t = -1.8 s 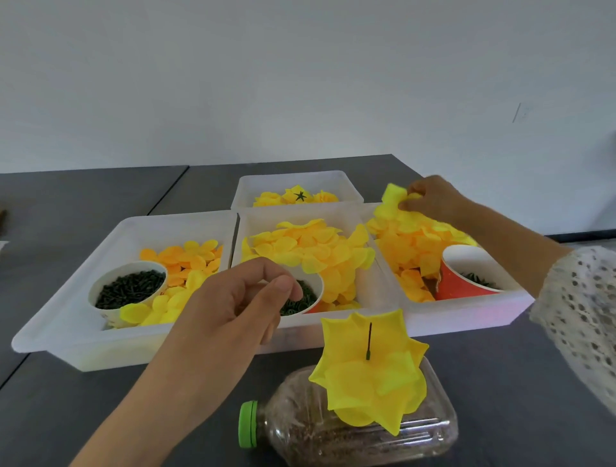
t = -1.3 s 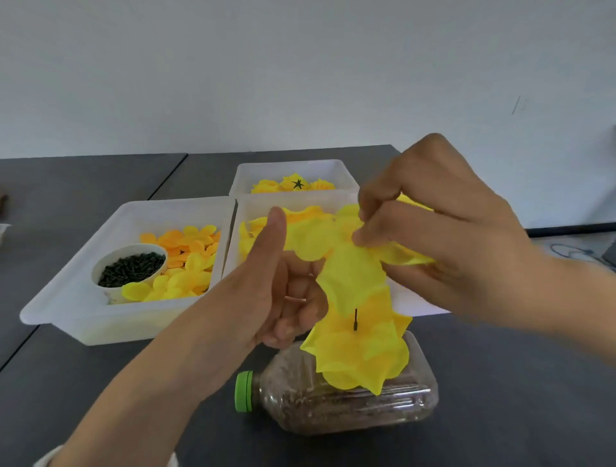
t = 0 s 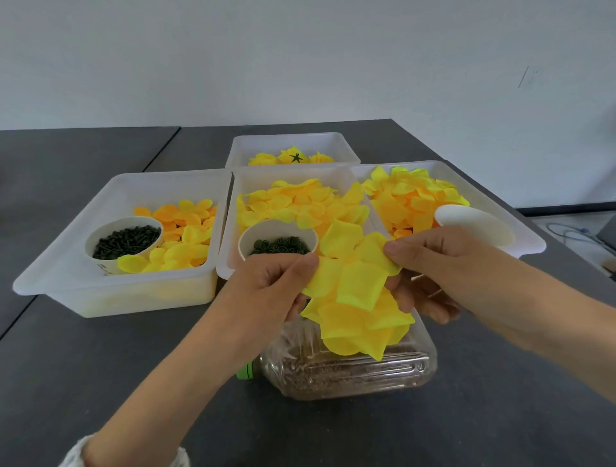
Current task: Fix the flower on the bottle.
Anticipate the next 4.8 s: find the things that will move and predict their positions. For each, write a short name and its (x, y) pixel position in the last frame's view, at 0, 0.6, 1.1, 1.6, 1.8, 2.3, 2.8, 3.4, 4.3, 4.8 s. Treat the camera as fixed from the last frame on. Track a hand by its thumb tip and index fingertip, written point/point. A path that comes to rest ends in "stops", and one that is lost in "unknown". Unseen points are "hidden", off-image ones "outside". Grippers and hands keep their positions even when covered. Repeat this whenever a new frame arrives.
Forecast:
large pointed yellow petal layer: (350, 262) (360, 256) (362, 269) (359, 295) (359, 296) (359, 301) (363, 309) stops
left hand: (317, 253)/(298, 297) (322, 237)/(309, 270) (327, 247)/(301, 284) (332, 272)/(296, 307) (333, 272)/(299, 308) (336, 280)/(316, 309) (370, 276)/(357, 265) (389, 321)/(375, 279) (379, 320)/(366, 294) (383, 316)/(366, 294)
right hand: (378, 244)/(387, 293) (406, 246)/(405, 292) (407, 254)/(414, 301) (388, 287)/(419, 337) (389, 294)/(418, 344) (392, 309)/(402, 356) (497, 235)/(507, 267) (441, 239)/(430, 233) (455, 190)/(469, 196) (345, 263)/(382, 269)

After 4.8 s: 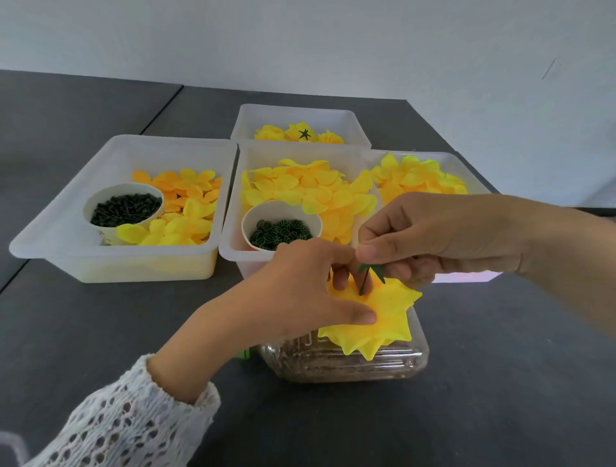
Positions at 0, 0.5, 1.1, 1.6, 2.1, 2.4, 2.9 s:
green star-shaped calyx: (372, 270) (371, 274) (357, 293) (356, 302) stops
left hand: (386, 316)/(370, 293) (384, 316)/(370, 293) (386, 320)/(360, 287) (385, 328)/(360, 288) (348, 275)/(341, 251) (284, 180)/(294, 188) (270, 170)/(286, 174)
right hand: (357, 265)/(393, 274) (355, 268)/(396, 284) (359, 290)/(361, 294) (356, 296)/(367, 300) (351, 303)/(363, 308) (348, 296)/(355, 302) (352, 299)/(356, 303)

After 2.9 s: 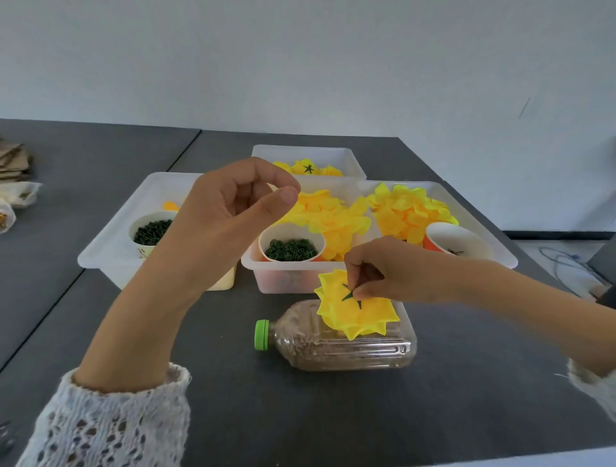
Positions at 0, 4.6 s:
yellow fabric rose: (355, 306) (299, 411)
left hand: (292, 191)/(301, 194) (240, 398)/(266, 384)
right hand: (350, 293)/(353, 294) (361, 351)/(333, 357)

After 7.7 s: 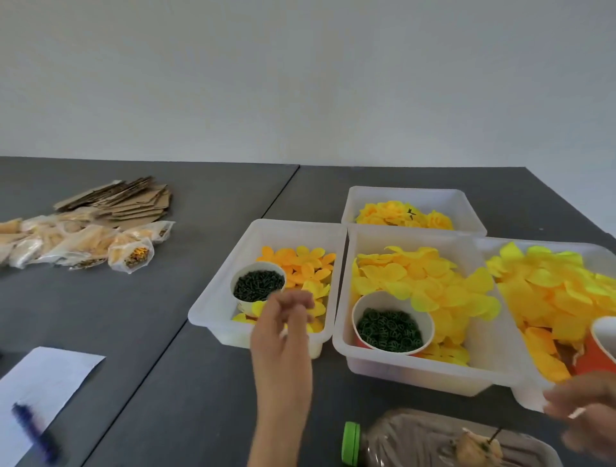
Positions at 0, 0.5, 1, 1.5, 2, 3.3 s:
left hand: (294, 307)/(312, 297) (263, 263)/(260, 260) (264, 280)/(260, 275) (256, 271)/(257, 272) (260, 270)/(254, 272) (539, 423)/(551, 412)

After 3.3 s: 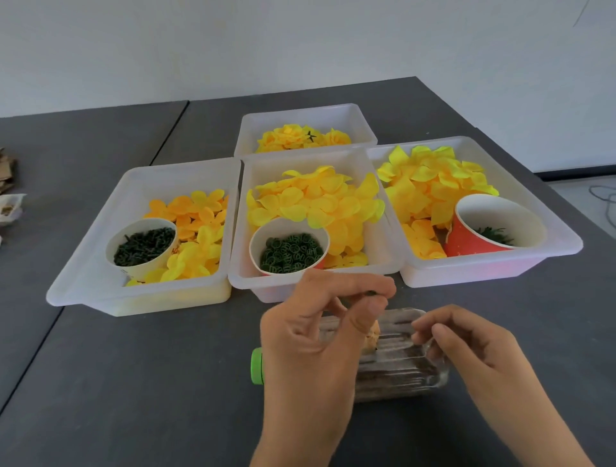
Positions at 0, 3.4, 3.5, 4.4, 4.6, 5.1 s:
small dark green plastic pin: (373, 294) (366, 324) stops
small rounded yellow petal layer: hidden hidden hidden hidden (188, 206) (341, 222)

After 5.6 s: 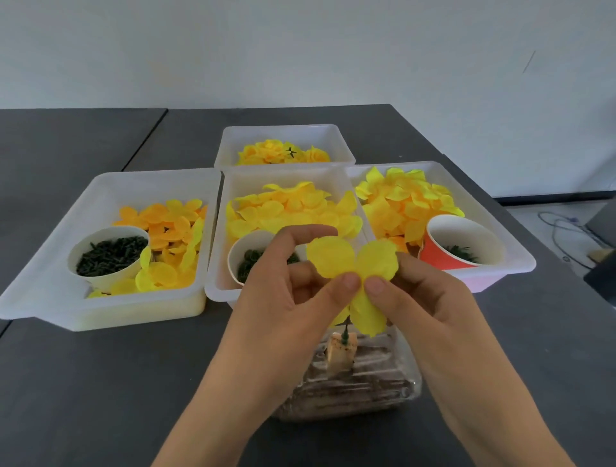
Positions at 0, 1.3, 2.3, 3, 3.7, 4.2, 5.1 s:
small rounded yellow petal layer: (354, 277) (349, 308) (350, 342) stops
left hand: (362, 274)/(344, 227) (337, 298)/(324, 259) (379, 319)/(387, 314) (381, 333)/(363, 331) (373, 325)/(363, 297) (371, 328)/(363, 309) (369, 334)/(368, 335)
right hand: (366, 279)/(343, 269) (363, 297)/(341, 297) (384, 237)/(381, 229) (281, 264)/(282, 267) (282, 242)/(275, 239) (270, 237)/(270, 239) (353, 306)/(352, 303)

